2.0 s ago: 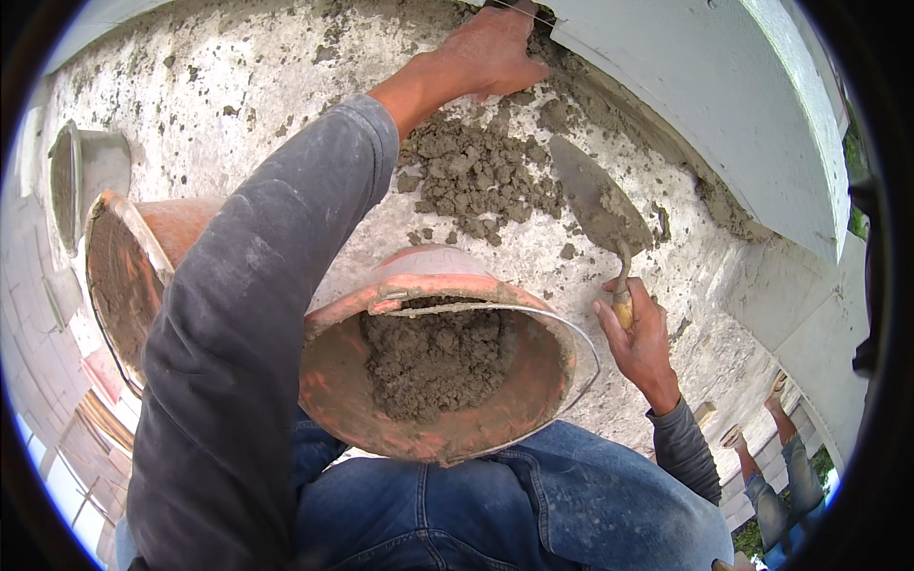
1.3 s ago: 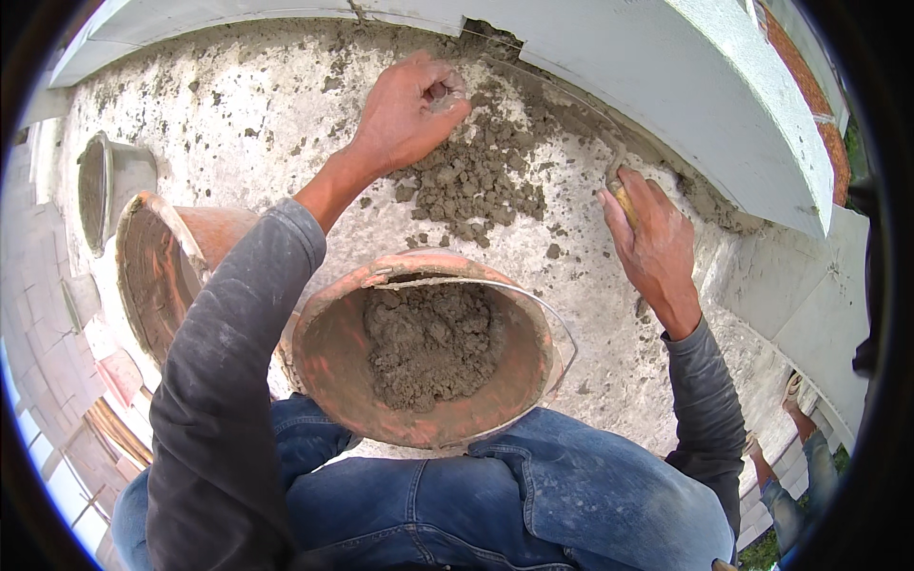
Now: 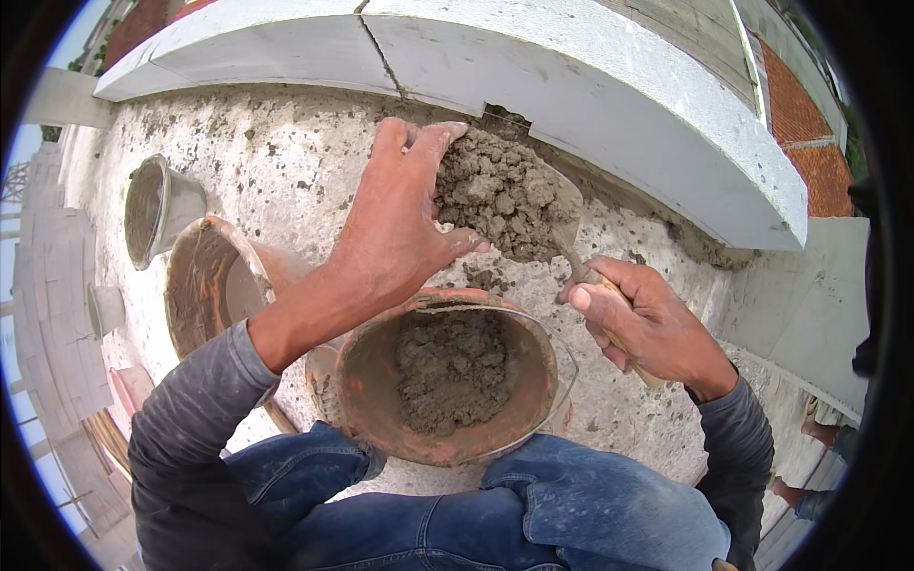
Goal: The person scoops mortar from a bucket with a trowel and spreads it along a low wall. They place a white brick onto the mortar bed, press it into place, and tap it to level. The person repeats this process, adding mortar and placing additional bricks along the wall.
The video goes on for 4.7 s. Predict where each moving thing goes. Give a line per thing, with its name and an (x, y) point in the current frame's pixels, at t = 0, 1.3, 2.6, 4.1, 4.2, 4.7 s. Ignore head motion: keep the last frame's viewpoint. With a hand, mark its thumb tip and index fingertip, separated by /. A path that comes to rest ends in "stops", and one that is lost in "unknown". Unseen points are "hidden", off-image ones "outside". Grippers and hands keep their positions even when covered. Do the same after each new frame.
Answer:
steel trowel with wooden handle: (557, 243) (598, 192) (689, 230) (663, 229) (656, 226) (636, 261)
left hand: (472, 256)/(455, 143) (497, 67)/(515, 10) (470, 245)/(466, 171) (451, 251)/(459, 173) unknown
right hand: (578, 302)/(586, 324) (618, 246)/(634, 232) (694, 273)/(708, 263) (661, 233)/(641, 228) (656, 227)/(637, 223) (625, 263)/(607, 261)

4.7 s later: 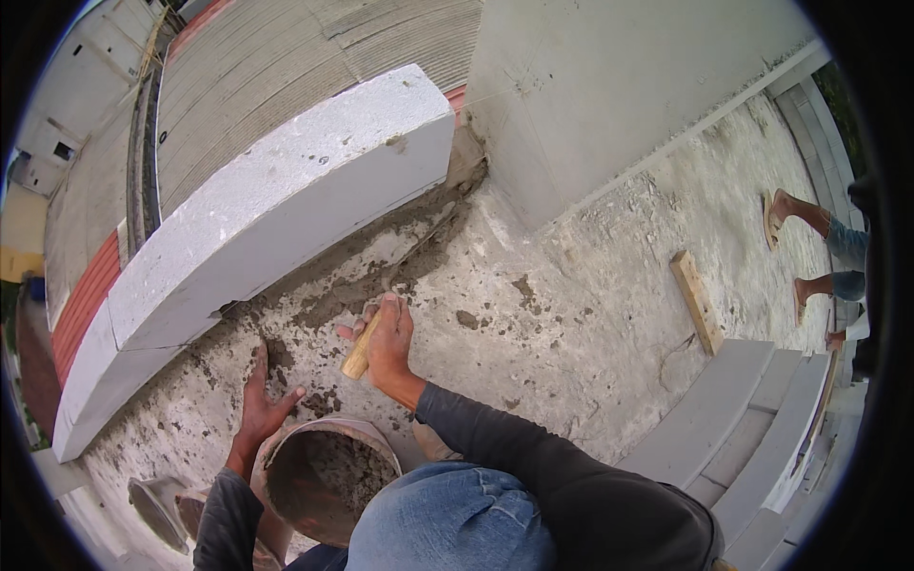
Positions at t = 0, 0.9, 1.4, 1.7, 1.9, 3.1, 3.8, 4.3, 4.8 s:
steel trowel with wooden handle: (396, 278) (431, 194) (453, 219) (496, 240) (512, 248) (332, 375) (284, 292) (371, 309) (399, 313)
right hand: (387, 292)/(377, 304) (455, 215)/(450, 198) (496, 251)/(488, 234) (525, 293)/(533, 276) (524, 292)/(538, 288) (397, 439)/(402, 405) (333, 302)/(318, 288) (427, 348)/(421, 324) (442, 341)/(444, 322)

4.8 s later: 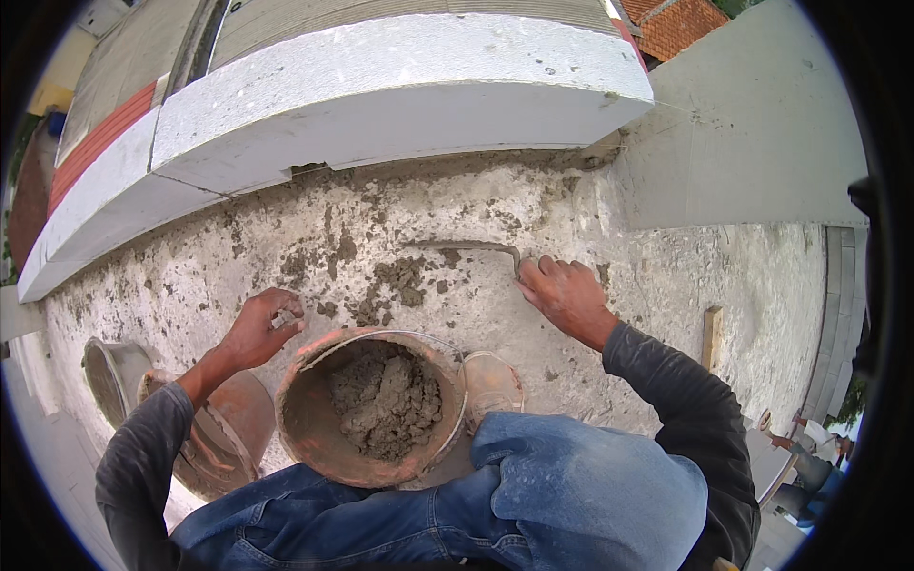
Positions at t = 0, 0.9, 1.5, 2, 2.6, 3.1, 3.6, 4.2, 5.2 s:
steel trowel with wooden handle: (488, 248) (471, 295) (411, 321) (425, 264) (469, 228) (381, 288) (387, 323) (455, 262) (424, 222)
large mortar-coated orange bucket: (217, 433) (217, 433) (217, 433) (217, 433) (217, 433) (217, 433) (217, 433) (209, 465) (221, 464)
left hand: (300, 329)/(297, 315) (398, 320)/(396, 259) (373, 320)/(377, 274) (332, 334)/(328, 256) (276, 334)/(259, 294) (253, 342)/(235, 324) (206, 378)/(177, 376) (178, 488)/(180, 485) (126, 405)/(134, 404)
right hand: (521, 292)/(531, 275) (486, 342)/(498, 343) (430, 351)/(437, 341) (486, 339)/(508, 317) (499, 265)/(520, 260) (417, 293)/(429, 273) (473, 324)/(467, 295) (493, 358)/(514, 318) (458, 321)/(469, 286)

